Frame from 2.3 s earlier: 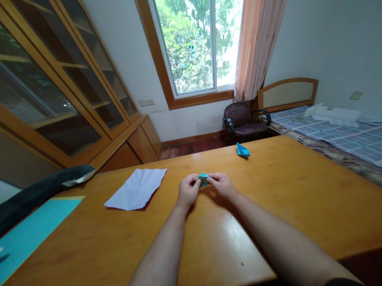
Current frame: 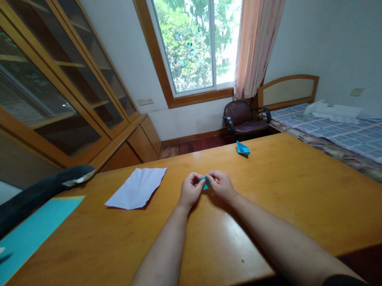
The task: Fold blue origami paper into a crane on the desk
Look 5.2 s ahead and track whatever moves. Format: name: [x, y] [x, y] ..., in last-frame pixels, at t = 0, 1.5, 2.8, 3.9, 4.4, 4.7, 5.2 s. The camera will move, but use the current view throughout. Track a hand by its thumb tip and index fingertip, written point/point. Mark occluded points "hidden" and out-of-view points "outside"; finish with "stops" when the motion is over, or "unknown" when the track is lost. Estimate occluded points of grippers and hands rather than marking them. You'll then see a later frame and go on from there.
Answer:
turquoise origami paper crane: [206, 182] [207, 188] [206, 173] [199, 178] [200, 176] [199, 176] [202, 172]
left hand: [205, 180]/[202, 180] [205, 177]/[204, 180] [207, 181]/[209, 182] [203, 184]/[205, 179] stops

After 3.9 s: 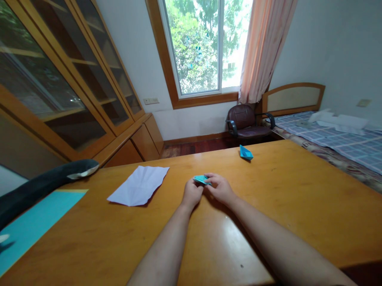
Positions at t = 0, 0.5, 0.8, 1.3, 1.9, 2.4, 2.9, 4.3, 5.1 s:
turquoise origami paper crane: [201, 180] [202, 178] [202, 177] [204, 174] [206, 180] [207, 180] [208, 178] [209, 186] [206, 185]
right hand: [207, 186]/[203, 184] [209, 183]/[203, 183] [209, 183]/[203, 183] [209, 181]/[206, 181] [208, 178]/[207, 181] [206, 182]/[206, 182] [209, 181]/[207, 182] [208, 178]/[208, 176] [206, 183]/[204, 175]

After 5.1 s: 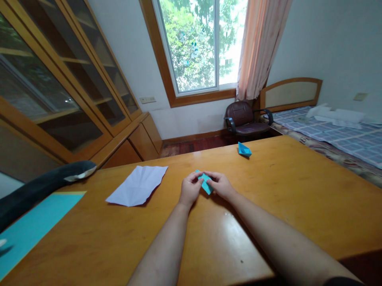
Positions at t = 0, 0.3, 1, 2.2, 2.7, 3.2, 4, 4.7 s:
turquoise origami paper crane: [205, 183] [204, 180] [202, 177] [206, 170] [205, 170] [205, 171] [206, 174] [207, 178]
left hand: [204, 179]/[203, 173] [201, 177]/[200, 172] [198, 174]/[197, 169] [208, 178]/[199, 168] [207, 178]/[200, 173] [207, 179]/[201, 178] [203, 181]/[204, 179] [207, 181]/[204, 181]
right hand: [205, 181]/[203, 173] [206, 180]/[208, 176] [206, 179]/[209, 182] [209, 175]/[210, 176] [208, 176]/[208, 167] [208, 179]/[207, 169] [211, 180]/[208, 180] [208, 178]/[214, 177]

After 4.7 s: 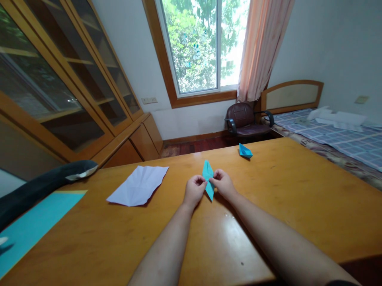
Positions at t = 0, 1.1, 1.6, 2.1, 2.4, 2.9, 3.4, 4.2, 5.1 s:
left hand: [208, 182]/[205, 182] [204, 174]/[209, 178] [208, 178]/[209, 178] [207, 179]/[201, 170] [208, 180]/[203, 177] [210, 180]/[206, 178] [208, 178]/[206, 177] [205, 180]/[205, 180] [205, 179]/[200, 175]
right hand: [209, 179]/[215, 178] [209, 178]/[204, 177] [208, 179]/[206, 178] [209, 178]/[209, 169] [209, 179]/[210, 177] [207, 179]/[207, 176] [207, 181]/[208, 177] [211, 181]/[211, 181] [208, 179]/[209, 177]

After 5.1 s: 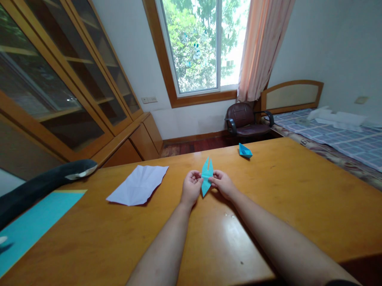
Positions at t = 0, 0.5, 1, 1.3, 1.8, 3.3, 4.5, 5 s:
turquoise origami paper crane: [207, 178] [207, 179] [208, 178] [210, 173] [212, 175] [207, 180] [204, 189] [202, 197]
left hand: [205, 179]/[199, 174] [207, 176]/[207, 179] [208, 177]/[206, 178] [209, 178]/[206, 182] [209, 179]/[205, 184] [205, 176]/[205, 180] [206, 180]/[203, 177] [210, 190]/[206, 182]
right hand: [207, 179]/[209, 177] [206, 182]/[207, 181] [206, 181]/[207, 179] [207, 179]/[208, 176] [211, 174]/[211, 176] [204, 180]/[206, 184] [204, 185]/[210, 188] [210, 181]/[209, 176]

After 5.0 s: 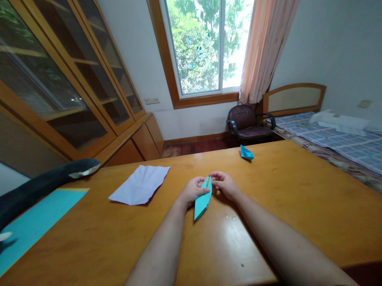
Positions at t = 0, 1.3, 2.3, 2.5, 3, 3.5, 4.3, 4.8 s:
turquoise origami paper crane: [204, 198] [203, 198] [203, 201] [204, 201] [204, 200] [205, 202] [206, 198] [212, 174]
left hand: [212, 191]/[208, 183] [210, 188]/[207, 184] [211, 187]/[207, 188] [211, 185]/[207, 187] [210, 183]/[205, 182] [211, 183]/[208, 185] [207, 178]/[203, 177] [202, 176]/[199, 178]
right hand: [211, 183]/[211, 177] [211, 186]/[209, 188] [208, 185]/[212, 188] [207, 185]/[211, 185] [209, 184]/[210, 182] [208, 184]/[211, 182] [205, 188]/[211, 190] [217, 170]/[219, 175]

